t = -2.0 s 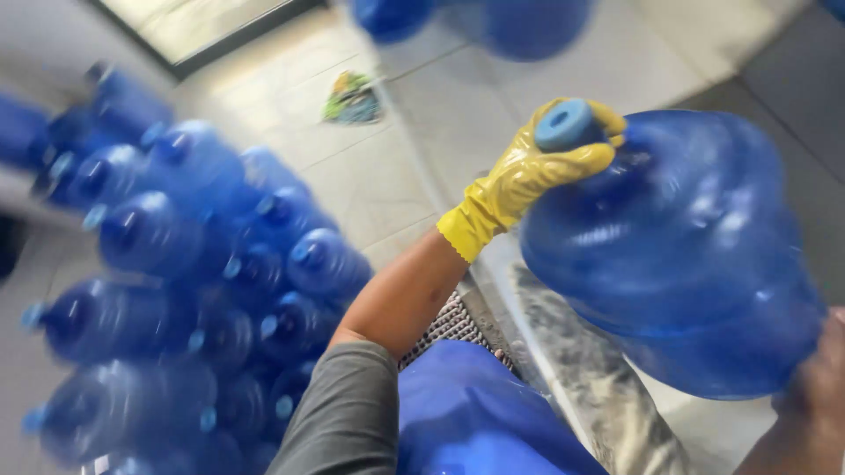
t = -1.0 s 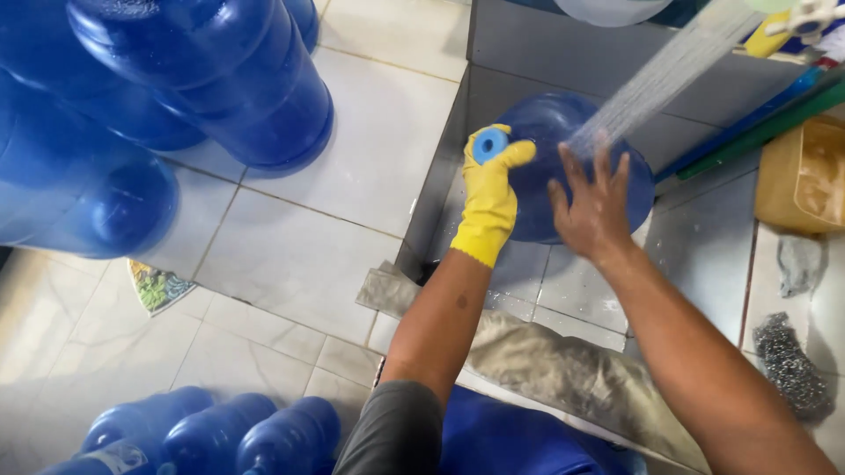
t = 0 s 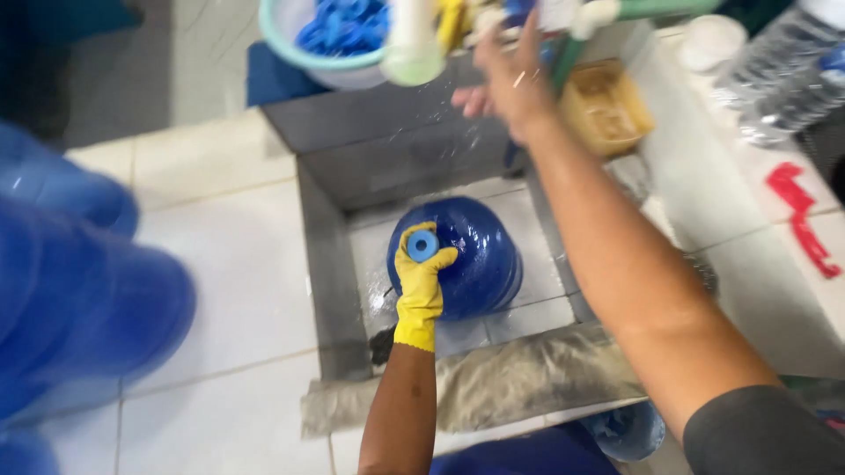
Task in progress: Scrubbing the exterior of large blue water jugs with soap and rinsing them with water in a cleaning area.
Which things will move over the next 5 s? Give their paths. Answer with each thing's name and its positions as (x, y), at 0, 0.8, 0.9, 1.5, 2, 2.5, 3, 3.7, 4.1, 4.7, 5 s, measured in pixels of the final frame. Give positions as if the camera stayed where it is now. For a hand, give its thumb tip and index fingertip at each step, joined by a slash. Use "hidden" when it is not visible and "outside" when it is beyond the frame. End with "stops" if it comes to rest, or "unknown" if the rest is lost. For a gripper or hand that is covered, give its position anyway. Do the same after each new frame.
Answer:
large blue water jug: (459, 257) (498, 253) (498, 253) (498, 253) (498, 253) (503, 251) (489, 253) (493, 252) (491, 250) (493, 245) (491, 252)
small dark scouring pad: (383, 346) (383, 346) (383, 346) (396, 344) (415, 332) (627, 122) (626, 111) (512, 229) (508, 230) (505, 226) (502, 236)
left hand: (460, 253)/(429, 226) (457, 293)/(409, 253) (420, 321)/(390, 291) (349, 329)/(350, 341) (358, 331)/(358, 342) (521, 263)/(473, 231) (512, 242)/(487, 214) (489, 231)/(483, 212) (504, 229)/(494, 209) (501, 231)/(494, 211) (498, 226)/(493, 210)
right hand: (479, 45)/(523, 16) (517, 334)/(514, 312) (488, 345)/(484, 325) (392, 358)/(373, 353) (386, 324)/(397, 325) (620, 122)/(626, 117) (612, 109)/(613, 97) (478, 208)/(493, 211) (484, 203)/(494, 209) (493, 220)/(494, 212) (497, 217)/(494, 204)

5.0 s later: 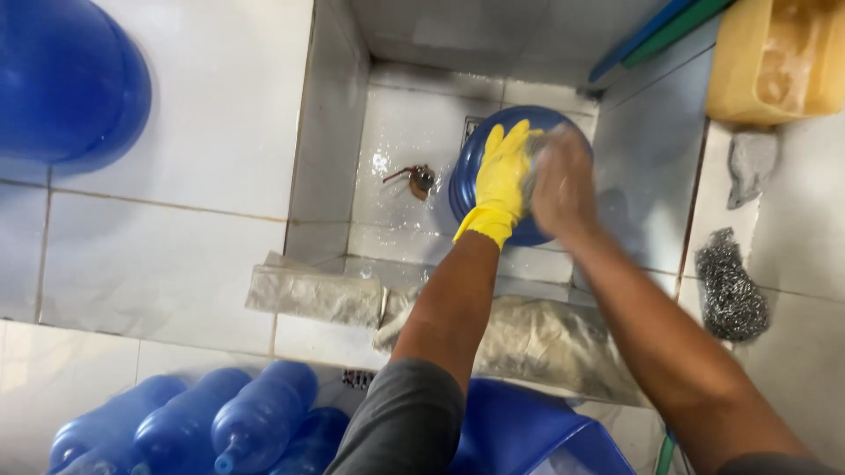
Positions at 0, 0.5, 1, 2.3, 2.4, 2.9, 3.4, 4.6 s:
large blue water jug: (518, 175) (523, 164) (519, 175) (480, 165) (475, 180) (481, 208) (506, 174) (523, 155)
small dark scouring pad: (541, 165) (550, 150) (559, 162) (489, 196) (511, 144) (497, 148) (570, 120) (491, 202)
left hand: (545, 156)/(551, 133) (534, 145)/(542, 118) (554, 167)/(551, 138) (495, 160)/(494, 145) (484, 179)/(481, 165) (502, 205)/(500, 191) (548, 159)/(546, 146) (550, 134)/(551, 109)
right hand: (552, 147)/(557, 128) (541, 136)/(553, 127) (585, 131)/(577, 131) (482, 212)/(477, 185) (501, 164)/(509, 136) (496, 170)/(491, 152) (566, 128)/(572, 123) (498, 216)/(484, 207)

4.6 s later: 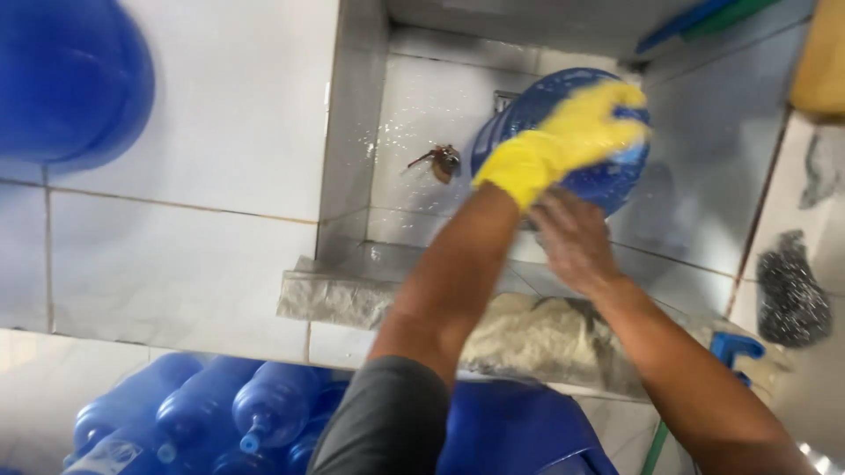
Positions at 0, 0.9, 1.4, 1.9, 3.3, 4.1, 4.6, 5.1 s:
large blue water jug: (565, 145) (559, 159) (573, 151) (576, 155) (558, 133) (555, 147) (517, 133) (474, 157)
small dark scouring pad: (544, 208) (609, 154) (639, 148) (616, 139) (543, 161) (548, 117) (587, 168) (409, 228)
left hand: (635, 143)/(628, 109) (566, 149)/(555, 112) (569, 146)/(554, 112) (568, 150)/(554, 115) (658, 132)/(678, 119) (650, 141)/(661, 113) (535, 133)/(528, 115) (502, 162)/(506, 130)
right hand: (553, 224)/(536, 213) (619, 113)/(634, 113) (665, 115)/(663, 112) (617, 141)/(640, 117) (541, 196)/(550, 166) (521, 126)/(538, 91) (568, 193)/(577, 162) (416, 243)/(398, 226)

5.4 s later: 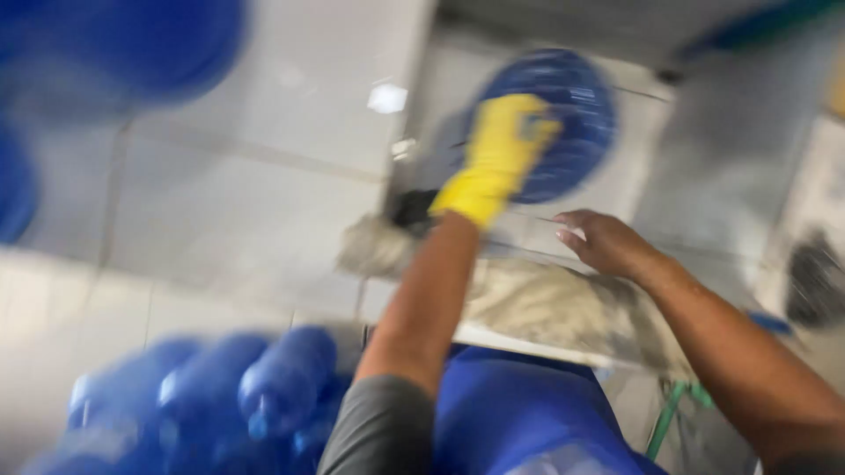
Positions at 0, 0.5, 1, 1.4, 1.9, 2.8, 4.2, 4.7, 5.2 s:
large blue water jug: (544, 127) (636, 171) (645, 188) (654, 191) (678, 172) (669, 173) (638, 165) (591, 193) (578, 193)
large steel wool scrubber: (815, 284) (840, 268) outside (788, 228) (840, 182) (827, 225) outside (615, 165) (632, 142)
left hand: (555, 123)/(549, 105) (601, 127)/(557, 106) (613, 127)/(569, 117) (639, 146)/(597, 131) (718, 183)/(682, 119) (786, 194)/(753, 191) (624, 124)/(596, 100) (534, 131)/(518, 128) (519, 133)/(504, 122)
right hand: (564, 232)/(562, 218) (808, 275)/(831, 251) outside (758, 221)/(742, 198) (788, 176)/(799, 169) (792, 216)/(790, 214) outside (597, 171)/(604, 158) (607, 145)/(601, 144)

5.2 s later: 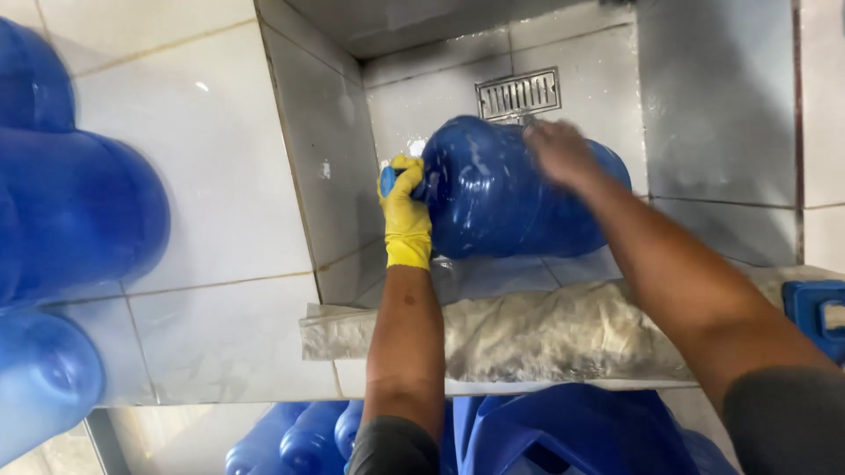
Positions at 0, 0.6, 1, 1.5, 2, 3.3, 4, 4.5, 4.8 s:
large blue water jug: (515, 191) (502, 183) (502, 180) (503, 173) (498, 179) (520, 175) (503, 174) (502, 190) (508, 189)
large steel wool scrubber: (531, 128) (549, 179) (587, 145) (542, 165) (519, 166) (504, 122) (530, 135) (547, 144) (569, 137)
left hand: (421, 163)/(406, 156) (400, 163)/(388, 155) (399, 168)/(389, 157) (410, 158)/(391, 148) (396, 159)/(385, 151) (417, 156)/(406, 148) (399, 157)/(393, 150) (393, 169)/(381, 159) (393, 167)/(385, 160)
right hand: (521, 134)/(528, 126) (525, 185)/(531, 150) (558, 157)/(564, 146) (487, 119)/(484, 116) (501, 185)/(500, 151) (460, 114)/(456, 116) (478, 113)/(477, 120) (531, 151)/(540, 137) (544, 132)/(557, 143)

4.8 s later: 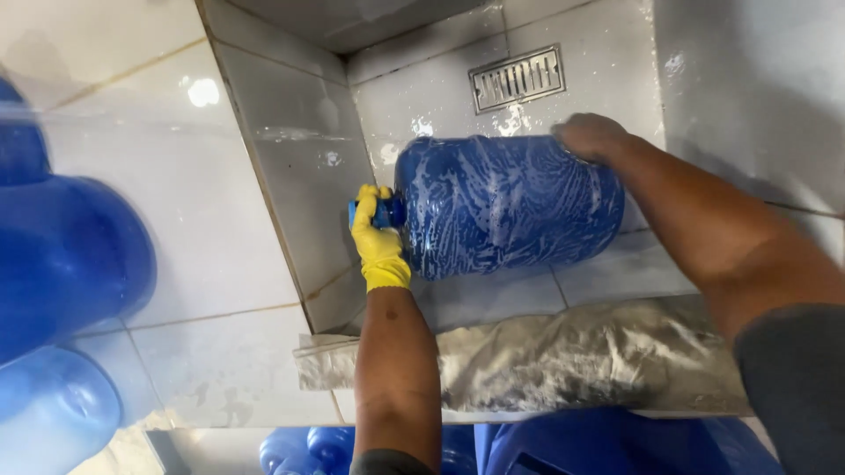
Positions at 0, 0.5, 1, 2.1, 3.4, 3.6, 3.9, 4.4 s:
large steel wool scrubber: (570, 140) (467, 175) (498, 149) (580, 178) (496, 146) (530, 182) (535, 182) (589, 156)
left hand: (376, 194)/(368, 185) (370, 178)/(371, 180) (381, 193)/(375, 184) (369, 201)/(358, 194) (390, 189)/(382, 179) (388, 192)/(379, 180) stops
right hand: (542, 137)/(558, 145) (453, 203)/(451, 173) (473, 171)/(480, 142) (557, 166)/(580, 147) (480, 144)/(483, 134) (498, 203)/(503, 165) (517, 215)/(519, 176) (570, 165)/(578, 147)

